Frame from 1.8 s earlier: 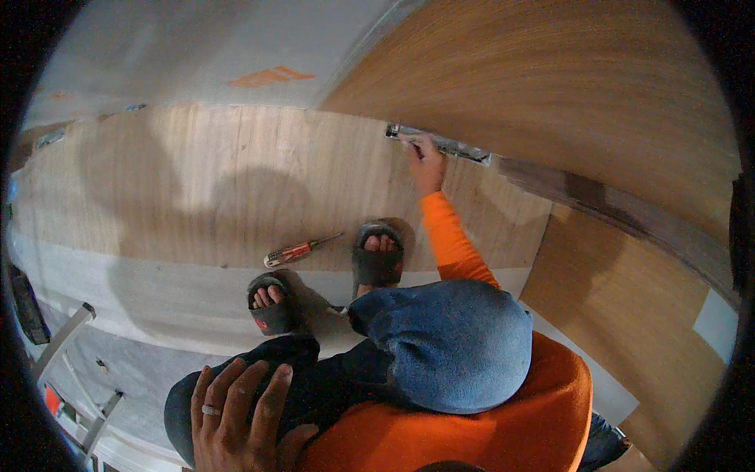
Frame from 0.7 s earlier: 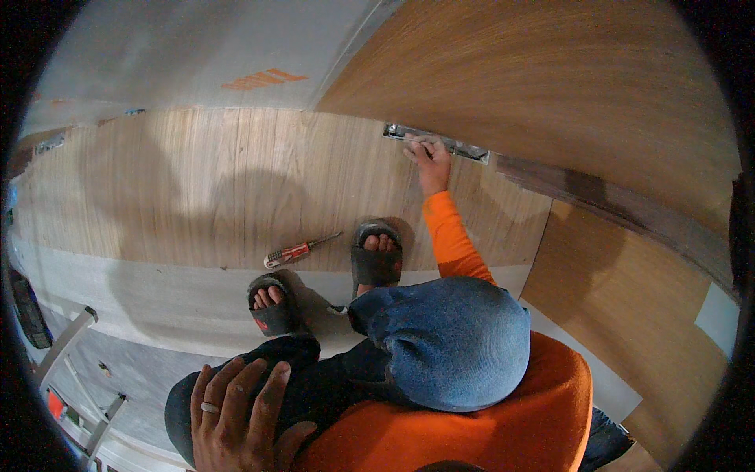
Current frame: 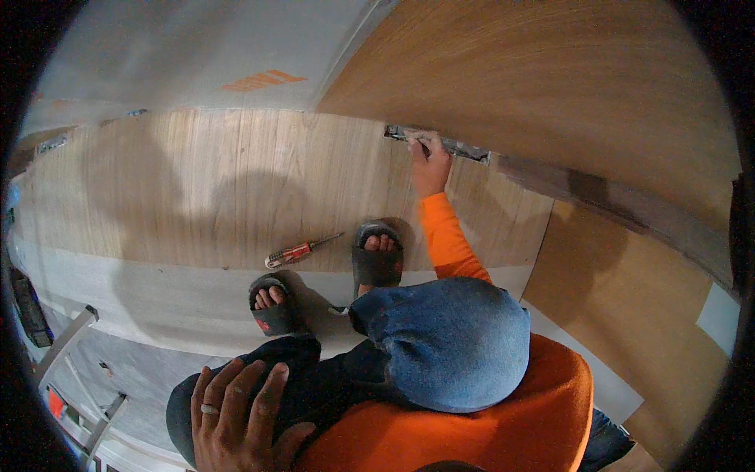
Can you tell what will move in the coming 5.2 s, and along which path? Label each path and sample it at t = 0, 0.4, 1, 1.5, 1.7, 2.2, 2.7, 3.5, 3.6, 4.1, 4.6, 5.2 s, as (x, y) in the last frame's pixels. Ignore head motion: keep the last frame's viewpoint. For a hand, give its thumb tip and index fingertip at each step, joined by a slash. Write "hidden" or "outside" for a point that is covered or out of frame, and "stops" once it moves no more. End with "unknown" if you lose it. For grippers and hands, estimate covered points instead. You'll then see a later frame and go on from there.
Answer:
right hand: (413, 140)/(415, 137) (417, 143)/(419, 141) (390, 141)/(392, 134) (417, 143)/(419, 140) (416, 142)/(417, 140) (394, 140)/(397, 135) (417, 145)/(418, 142) (396, 141)/(399, 134) (388, 139)/(392, 131) (413, 141)/(413, 138) (396, 140)/(396, 133) (414, 142)/(415, 139)

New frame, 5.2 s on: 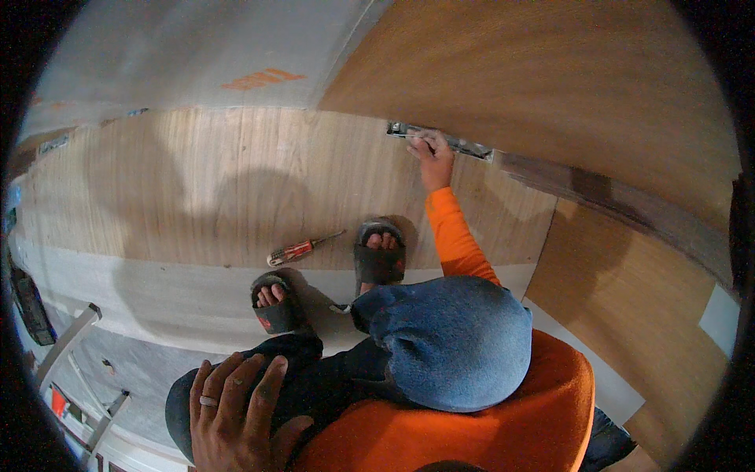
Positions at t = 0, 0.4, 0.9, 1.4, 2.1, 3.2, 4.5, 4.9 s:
small metal wrench: (412, 138) (410, 138) (412, 134) (419, 137) (407, 138) (397, 138) stops
right hand: (417, 139)/(417, 136) (415, 143)/(416, 141) (412, 135)/(412, 129) (420, 139)/(421, 137) (409, 142)/(409, 139) (396, 138)/(398, 133) stops

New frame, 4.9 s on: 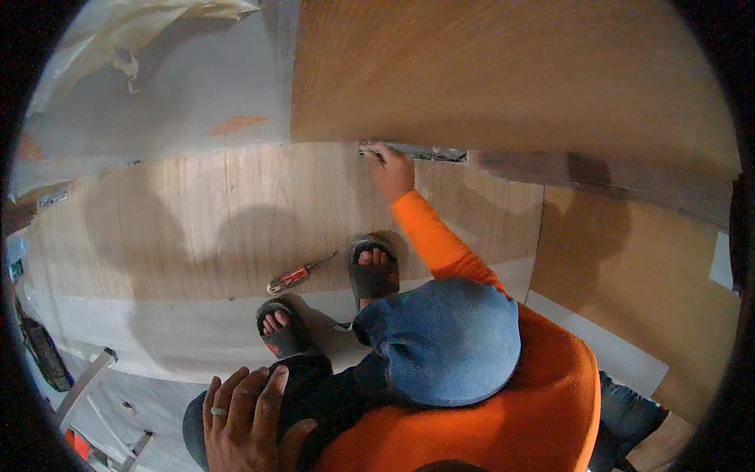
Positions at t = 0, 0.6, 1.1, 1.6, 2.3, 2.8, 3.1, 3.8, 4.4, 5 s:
small metal wrench: (372, 155) (448, 160) (442, 158) (450, 159) (452, 159) (450, 161) (437, 160) (451, 159) (450, 158) (445, 160)
left hand: (318, 424)/(276, 376) (296, 427)/(273, 380) (311, 425)/(267, 379) (310, 425)/(266, 379) (297, 421)/(273, 374) (312, 425)/(267, 376) (297, 420)/(274, 372) stops
right hand: (369, 158)/(367, 149) (449, 163)/(448, 161) (441, 163)/(441, 157) (452, 162)/(450, 158) (455, 164)/(457, 158) (451, 165)/(451, 160) (430, 162)/(430, 155) (450, 163)/(451, 159) (448, 161)/(451, 155) (447, 163)/(447, 159)

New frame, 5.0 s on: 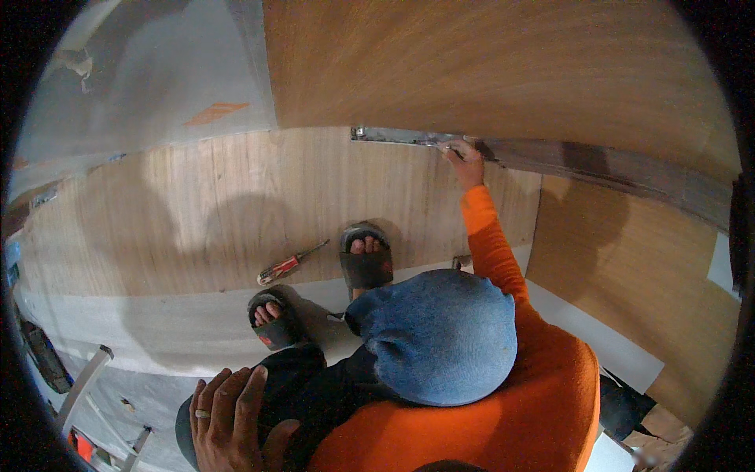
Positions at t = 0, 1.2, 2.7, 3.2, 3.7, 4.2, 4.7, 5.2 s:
small metal wrench: (442, 145) (424, 146) hidden hidden hidden hidden (429, 138) (427, 138)
right hand: (445, 149)/(444, 144) (420, 148)/(422, 141) (448, 138)/(451, 128) (428, 118)/(428, 107) (415, 105)/(414, 95) (423, 121)/(419, 113) (430, 142)/(430, 134) (425, 140)/(425, 136)

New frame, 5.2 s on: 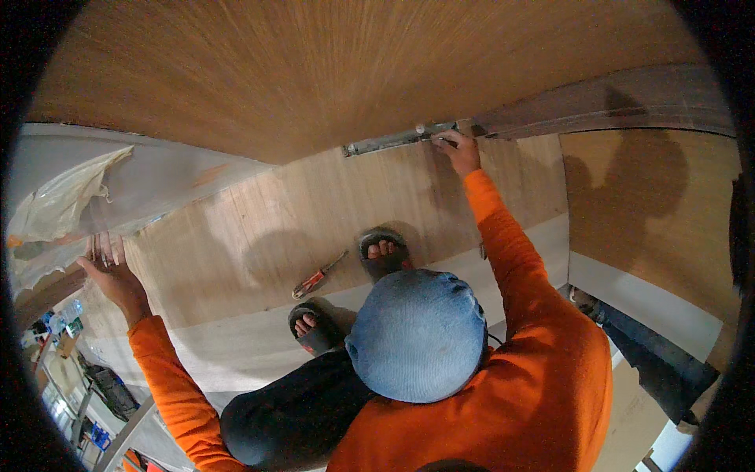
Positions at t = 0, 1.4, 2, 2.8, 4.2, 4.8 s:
small metal wrench: (439, 139) (431, 134) (436, 136) (411, 210) (379, 239) (380, 231)
right hand: (436, 142)/(437, 138) (428, 134)/(427, 129) (432, 140)/(431, 134) (401, 210)/(402, 203) (373, 237)/(374, 230) (372, 231)/(374, 224)

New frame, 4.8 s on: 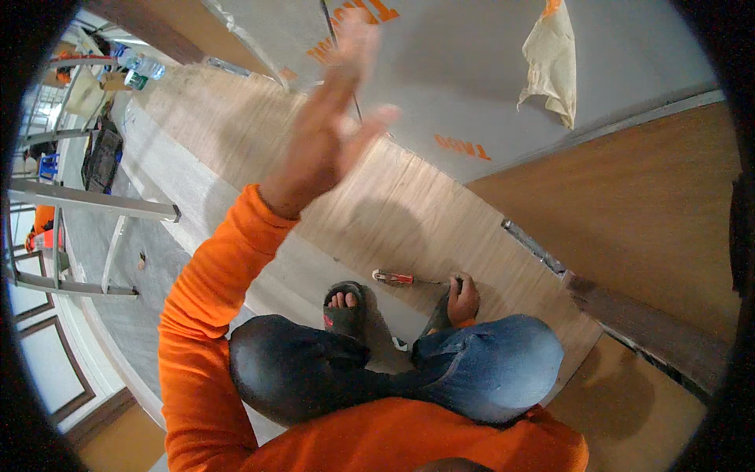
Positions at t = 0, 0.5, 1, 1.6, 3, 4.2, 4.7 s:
grey door panel with TACO protective film: (501, 65) (508, 72) (484, 77) stops
left hand: (389, 105)/(373, 32) (495, 72)/(459, 8) (341, 315)/(338, 317) (356, 309)/(345, 323) (304, 18)/(284, 6) outside (299, 37)/(306, 24)
right hand: (454, 280)/(457, 276) (449, 279)/(453, 276) (448, 282)/(451, 277) (447, 281)/(450, 277) (432, 234)/(437, 230) (441, 282)/(446, 277) (446, 281)/(449, 277)

